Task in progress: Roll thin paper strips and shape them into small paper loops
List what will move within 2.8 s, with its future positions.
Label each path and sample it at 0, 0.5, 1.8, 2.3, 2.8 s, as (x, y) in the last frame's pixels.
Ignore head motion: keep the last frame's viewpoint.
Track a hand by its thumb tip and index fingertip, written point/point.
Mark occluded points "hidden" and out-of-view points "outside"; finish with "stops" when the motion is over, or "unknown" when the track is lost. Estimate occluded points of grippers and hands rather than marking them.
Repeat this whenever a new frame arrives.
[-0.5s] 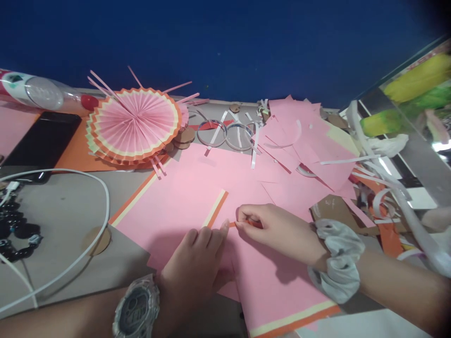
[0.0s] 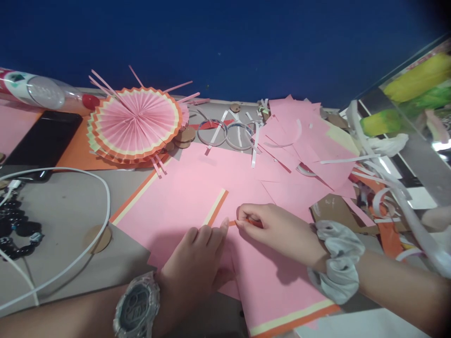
left hand: (245, 263)/(241, 220) (245, 263)/(241, 219) (253, 270)/(243, 219) (250, 268)/(238, 236) (248, 265)/(242, 219)
right hand: (255, 217)/(265, 225) (256, 217)/(266, 225) (227, 205)/(233, 204) unknown

